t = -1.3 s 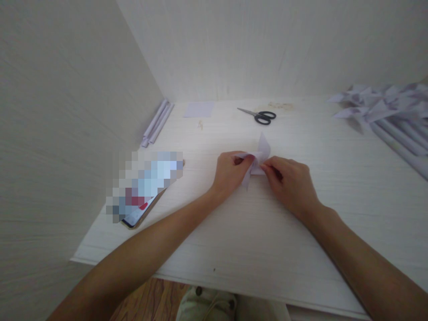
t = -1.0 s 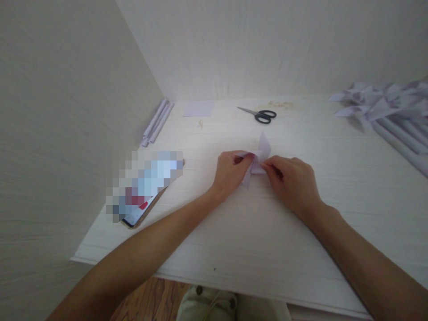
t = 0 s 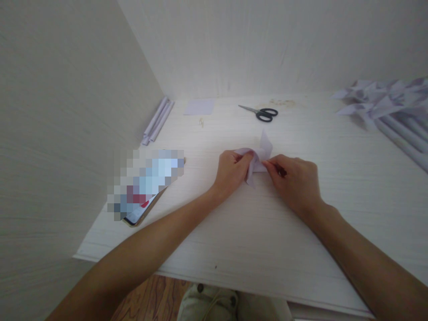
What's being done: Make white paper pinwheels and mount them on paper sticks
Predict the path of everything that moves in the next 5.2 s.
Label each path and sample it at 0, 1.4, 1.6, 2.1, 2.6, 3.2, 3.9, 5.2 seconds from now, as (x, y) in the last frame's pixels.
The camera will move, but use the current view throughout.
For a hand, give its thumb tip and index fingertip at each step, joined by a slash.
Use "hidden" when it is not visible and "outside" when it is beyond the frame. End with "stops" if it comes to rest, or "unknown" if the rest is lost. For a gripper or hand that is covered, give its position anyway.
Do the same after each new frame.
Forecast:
white paper pinwheel head: (258, 160) (265, 153) (269, 156) (279, 155) (279, 153) (279, 153) (280, 152) (264, 153)
left hand: (253, 152)/(253, 168) (259, 158)/(273, 148) (261, 165)/(276, 148) (263, 170)/(281, 152) (264, 168)/(278, 151) (261, 164)/(278, 152) (260, 166)/(280, 151) (258, 160)/(272, 147)
right hand: (265, 163)/(267, 169) (267, 159)/(267, 169) (272, 159)/(267, 163) (276, 162)/(270, 166) (276, 161)/(268, 164) (276, 161)/(267, 161) (278, 159)/(270, 166) (276, 155)/(268, 158)

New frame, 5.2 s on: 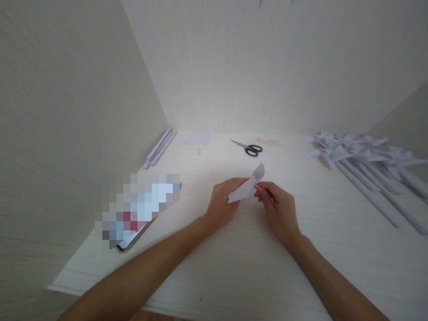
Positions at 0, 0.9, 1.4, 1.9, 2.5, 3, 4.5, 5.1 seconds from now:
left hand: (245, 191)/(256, 182) (254, 193)/(257, 186) (255, 195)/(257, 190) (253, 190)/(256, 192) (254, 190)/(253, 193) (253, 189)/(253, 194) (251, 185)/(252, 190) (254, 195)/(256, 193)
right hand: (259, 188)/(253, 190) (261, 186)/(260, 193) (261, 186)/(261, 194) (263, 186)/(263, 195) (262, 185)/(262, 193) (261, 186)/(262, 194) (261, 187)/(260, 189) (263, 187)/(261, 190)

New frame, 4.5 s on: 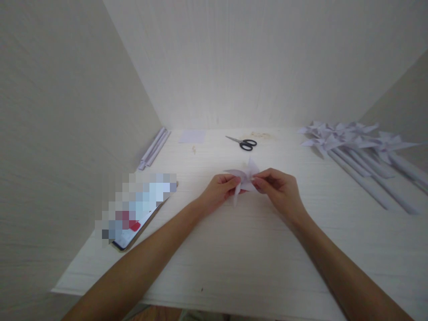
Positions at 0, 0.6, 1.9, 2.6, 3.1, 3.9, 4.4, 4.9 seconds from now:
white paper pinwheel head: (244, 180) (245, 181) (246, 186) (246, 189) (247, 188) (249, 188) (249, 190) (246, 191)
left hand: (245, 178)/(247, 183) (248, 187)/(251, 186) (249, 195)/(254, 196) (245, 193)/(254, 198) (247, 195)/(255, 199) (255, 198)/(258, 200) (249, 192)/(254, 198) (244, 194)/(249, 200)
right hand: (255, 179)/(254, 181) (257, 179)/(255, 183) (254, 182)/(257, 190) (254, 185)/(255, 190) (254, 183)/(256, 190) (251, 186)/(251, 191) (258, 183)/(258, 186) (254, 189)/(254, 194)

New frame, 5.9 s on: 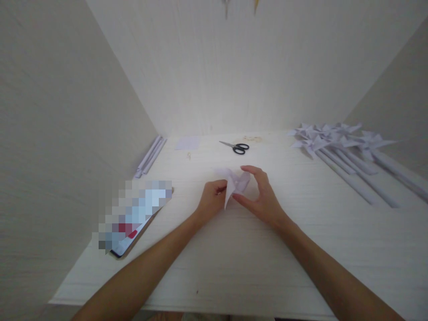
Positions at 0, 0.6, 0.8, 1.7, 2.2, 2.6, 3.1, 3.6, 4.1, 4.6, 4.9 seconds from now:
white paper pinwheel head: (233, 184) (231, 185) (233, 185) (233, 182) (235, 183) (231, 181) (236, 184) (229, 184) (226, 174) (229, 176) (237, 185)
left hand: (232, 189)/(234, 198) (230, 188)/(234, 192) (233, 188)/(235, 195) (234, 187)/(239, 191) (235, 189)/(240, 194) (229, 187)/(231, 193) (233, 190)/(234, 196) (231, 187)/(226, 190) (226, 181)/(226, 183) (228, 182)/(228, 184) (234, 187)/(236, 192)
right hand: (236, 194)/(241, 170) (241, 186)/(250, 160) (238, 189)/(247, 163) (237, 190)/(244, 164) (239, 191)/(245, 166) (249, 179)/(253, 162) (239, 186)/(246, 165) (255, 171)/(258, 163) (261, 168)/(261, 164) (257, 170)/(258, 166) (247, 179)/(242, 179)

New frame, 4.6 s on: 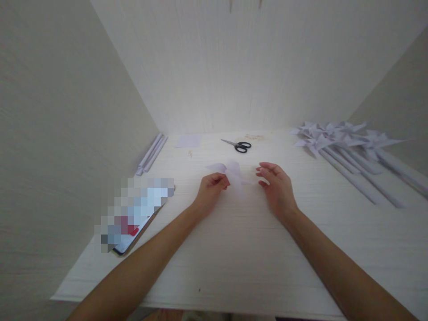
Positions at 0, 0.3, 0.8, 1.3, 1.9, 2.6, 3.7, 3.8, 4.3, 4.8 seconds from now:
white paper pinwheel head: (232, 174) (240, 183) (243, 186) (244, 192) (245, 195) (254, 183) (253, 178) (256, 178) (270, 169) (268, 170)
rolled white paper stick: hidden hidden hidden hidden hidden hidden hidden (172, 135) (229, 200) (228, 212)
left hand: (231, 180)/(231, 183) (237, 185)/(238, 190) (241, 188)/(242, 186) (240, 197)/(240, 195) (241, 197)/(239, 193) (222, 173)/(221, 175) unknown
right hand: (260, 169)/(261, 165) (250, 178)/(245, 178) (248, 191)/(241, 183) (247, 199)/(241, 192) (246, 200)/(247, 194) (251, 185)/(247, 181) (252, 181)/(249, 177) (255, 178)/(254, 175) (270, 170)/(271, 168) (267, 170)/(267, 167)

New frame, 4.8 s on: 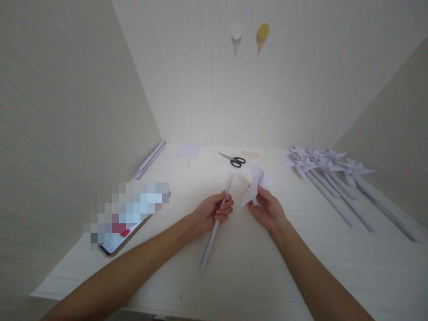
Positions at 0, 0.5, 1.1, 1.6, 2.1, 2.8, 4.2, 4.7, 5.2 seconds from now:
white paper pinwheel head: (256, 185) (254, 186) (254, 186) (255, 186) (248, 193) (263, 184) (251, 190) (243, 193) (240, 194)
rolled white paper stick: (217, 221) (215, 228) (213, 229) (213, 230) (210, 237) (211, 236) (210, 234) (210, 237) (207, 234)
left hand: (229, 192)/(229, 200) (231, 196)/(232, 200) (230, 195)/(240, 196) (232, 197)/(236, 199) (239, 201)/(234, 208) (240, 201)/(240, 206) (229, 192)/(233, 199) (230, 192)/(237, 197) (232, 194)/(239, 195)
right hand: (255, 185)/(256, 183) (253, 186)/(255, 184) (253, 187)/(253, 184) (254, 187)/(254, 185) (250, 193)/(246, 187) (263, 184)/(264, 184) (252, 190)/(252, 188) (244, 193)/(244, 190) (242, 194)/(241, 191)

